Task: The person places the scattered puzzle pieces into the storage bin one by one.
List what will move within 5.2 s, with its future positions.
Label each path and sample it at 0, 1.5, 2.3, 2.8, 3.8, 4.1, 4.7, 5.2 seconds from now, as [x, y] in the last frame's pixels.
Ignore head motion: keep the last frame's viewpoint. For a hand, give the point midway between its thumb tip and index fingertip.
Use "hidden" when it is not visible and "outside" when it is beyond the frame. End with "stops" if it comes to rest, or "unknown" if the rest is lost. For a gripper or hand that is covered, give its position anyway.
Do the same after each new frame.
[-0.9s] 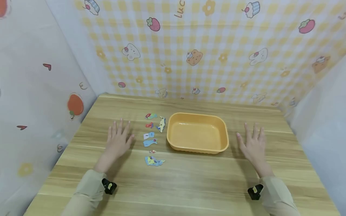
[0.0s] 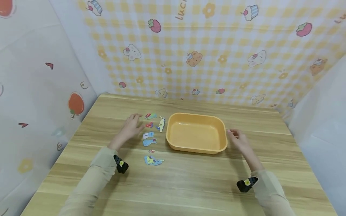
green and red puzzle piece: [151, 116] [152, 117] [151, 116] [150, 116] [169, 111] [176, 112] [190, 115] [202, 121]
left hand: [140, 120] [145, 116] [144, 116] [143, 115] [162, 111] [168, 111] [183, 114] [196, 119]
right hand: [229, 131] [223, 135] stops

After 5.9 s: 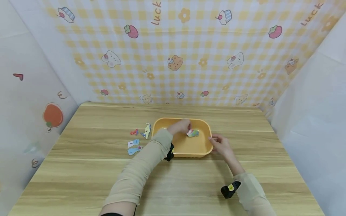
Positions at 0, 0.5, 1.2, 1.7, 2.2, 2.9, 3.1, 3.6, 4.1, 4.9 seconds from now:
yellow and dark blue puzzle piece: [147, 131] [147, 131] [147, 131] [147, 131] [147, 131] [144, 130] [143, 130] [143, 128] [138, 124] [135, 120]
left hand: [187, 131] [188, 131] [168, 120] [151, 119] [145, 124] [143, 130] [143, 130] [138, 126] [131, 125] [127, 126]

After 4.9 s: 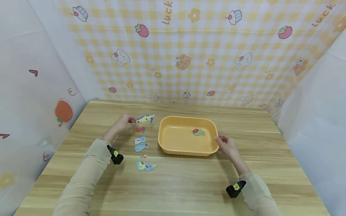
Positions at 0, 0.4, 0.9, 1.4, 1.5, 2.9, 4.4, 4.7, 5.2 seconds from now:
yellow and dark blue puzzle piece: [145, 119] [147, 118] [150, 115] [154, 116] [155, 116] [171, 116] [182, 128] stops
left hand: [135, 125] [136, 123] [138, 120] [143, 119] [144, 119] [161, 119] [174, 129] stops

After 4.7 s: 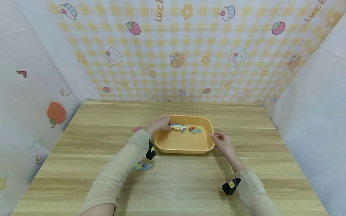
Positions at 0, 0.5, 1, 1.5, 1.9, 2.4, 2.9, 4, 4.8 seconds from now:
small red and purple puzzle piece: [136, 129] [136, 129] [136, 129] [136, 129] [136, 129] [136, 129] [137, 129] [136, 126] [144, 120]
left hand: [167, 129] [168, 129] [165, 119] [143, 118] [136, 127] [135, 130] [135, 130] [134, 127] [144, 119]

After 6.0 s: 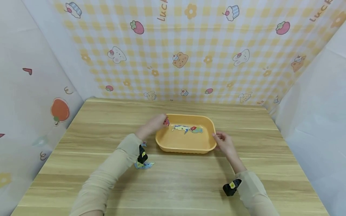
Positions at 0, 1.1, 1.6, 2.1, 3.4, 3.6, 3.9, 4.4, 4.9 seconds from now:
small red and purple puzzle piece: [167, 122] hidden [166, 132] stops
lavender and blue puzzle piece: [137, 138] [137, 138] [137, 138] [137, 138] [138, 138] [138, 138] [137, 137] [136, 137] [138, 131]
left hand: [166, 125] [166, 131] [163, 117] [147, 116] [133, 140] [133, 140] [132, 139] [129, 137] [131, 132]

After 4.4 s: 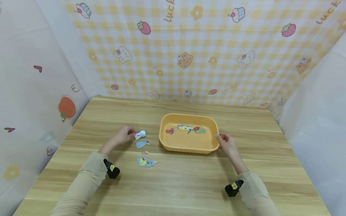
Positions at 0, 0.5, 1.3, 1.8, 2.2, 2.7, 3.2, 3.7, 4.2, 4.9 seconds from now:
lavender and blue puzzle piece: [140, 135] [143, 130] [152, 123] [158, 121] [163, 121] [170, 123] [175, 126] [180, 131] [181, 133] [181, 133]
left hand: [134, 135] [135, 130] [146, 122] [152, 119] [158, 119] [164, 121] [170, 123] [176, 128] [176, 130] [173, 122]

